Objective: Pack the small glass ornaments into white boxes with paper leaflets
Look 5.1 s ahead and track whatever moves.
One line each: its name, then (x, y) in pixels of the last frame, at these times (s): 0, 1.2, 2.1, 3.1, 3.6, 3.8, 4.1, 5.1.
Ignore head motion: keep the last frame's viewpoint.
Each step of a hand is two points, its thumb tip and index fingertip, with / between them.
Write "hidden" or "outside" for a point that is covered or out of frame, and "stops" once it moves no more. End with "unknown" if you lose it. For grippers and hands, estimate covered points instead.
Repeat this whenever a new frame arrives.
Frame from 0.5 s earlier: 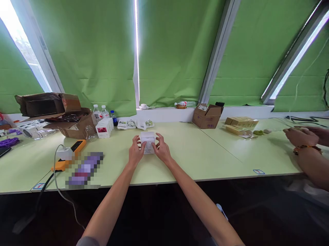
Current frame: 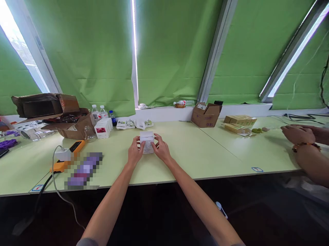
right hand: (153, 144)/(154, 134) (153, 143)/(152, 138) (152, 144)/(153, 136) (151, 145)/(149, 138) (151, 144)/(149, 138) (151, 144)/(149, 139) (151, 146)/(148, 138) (151, 144)/(151, 139)

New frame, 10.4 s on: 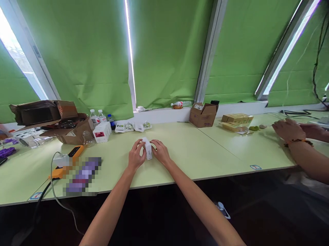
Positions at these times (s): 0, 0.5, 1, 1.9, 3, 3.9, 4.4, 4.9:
white box with yellow picture: (148, 149) (149, 149) (148, 148) (146, 147) (137, 144) (102, 137) (100, 134) (99, 138)
left hand: (144, 150)/(146, 144) (145, 150)/(148, 141) (151, 153)/(149, 142) (151, 153)/(149, 141) (143, 149)/(140, 139) (109, 143)/(105, 135) (107, 140)/(102, 132) (133, 139)/(130, 132)
right hand: (153, 147)/(150, 142) (154, 144)/(151, 143) (155, 143)/(153, 142) (154, 145)/(153, 145) (154, 145)/(152, 142) (151, 151)/(148, 151) (145, 154)/(142, 155) (144, 152)/(143, 153)

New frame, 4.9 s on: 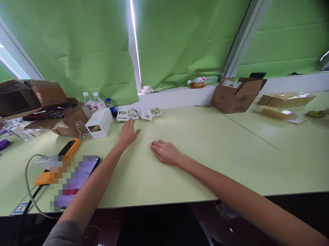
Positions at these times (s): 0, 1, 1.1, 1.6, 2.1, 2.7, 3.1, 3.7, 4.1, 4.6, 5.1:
white box with barcode: (146, 115) (146, 115) (146, 115) (149, 124) (149, 135) (147, 152) (148, 154) (148, 154) stops
small glass ornament: (155, 111) (155, 111) (155, 111) (162, 120) (164, 131) (166, 148) (166, 153) (165, 146) (163, 142) (163, 132) (166, 130)
white paper leaflet: hidden (159, 115) (159, 115) (164, 125) (167, 136) (172, 158) (169, 170) stops
left hand: (139, 131)/(134, 121) (145, 137)/(142, 132) (145, 137)/(142, 132) (141, 134)/(141, 131) (139, 138)/(139, 135) (133, 135)/(135, 135) (139, 135)/(139, 136) (148, 147)/(137, 133) (147, 147)/(137, 134) (149, 147)/(137, 133) (148, 143)/(141, 134)
right hand: (155, 150)/(153, 150) (157, 123)/(156, 124) (158, 125)/(156, 125) (162, 136)/(161, 135) (164, 147)/(163, 147) (164, 167)/(164, 167) (170, 162)/(168, 157) (162, 153)/(163, 141) (161, 148)/(168, 145) (162, 136)/(166, 134) (164, 130)/(171, 121)

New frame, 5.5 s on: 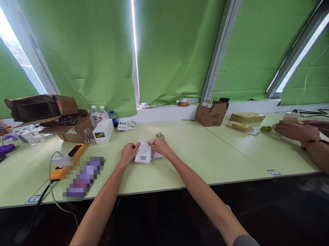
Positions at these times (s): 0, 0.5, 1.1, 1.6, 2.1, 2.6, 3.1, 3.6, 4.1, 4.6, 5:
white box with barcode: (143, 152) (145, 147) (146, 142) (145, 140) stops
left hand: (141, 144)/(138, 150) (143, 143)/(141, 141) (143, 142)/(143, 139) (141, 141)/(141, 137) (143, 144)/(144, 141) (143, 145)/(144, 142) stops
right hand: (149, 143)/(154, 148) (150, 144)/(150, 144) (151, 140)/(149, 140) (149, 145)/(149, 141) (150, 144)/(149, 141) (150, 144)/(149, 141) (151, 143)/(151, 141) (151, 142)/(150, 141) (151, 142)/(149, 143) stops

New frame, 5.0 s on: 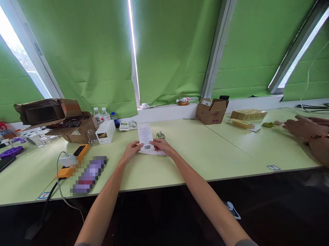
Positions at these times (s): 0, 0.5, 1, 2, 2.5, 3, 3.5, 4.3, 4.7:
white box with barcode: (145, 137) (146, 138) (146, 137) (143, 137) (143, 138) (144, 138) (142, 143) (143, 145) (143, 145)
left hand: (143, 144)/(144, 143) (143, 145)/(143, 144) (142, 145)/(142, 144) (139, 142)/(140, 140) (140, 143)/(140, 140) (139, 143)/(140, 140) (137, 140)/(140, 140) (140, 143)/(144, 141) (140, 144)/(144, 142)
right hand: (150, 143)/(150, 144) (149, 144)/(150, 145) (149, 145)/(149, 145) (149, 143)/(147, 141) (149, 141)/(147, 138) (148, 142)/(147, 139) (148, 143)/(145, 144) (145, 148)/(143, 142) (144, 149)/(144, 143)

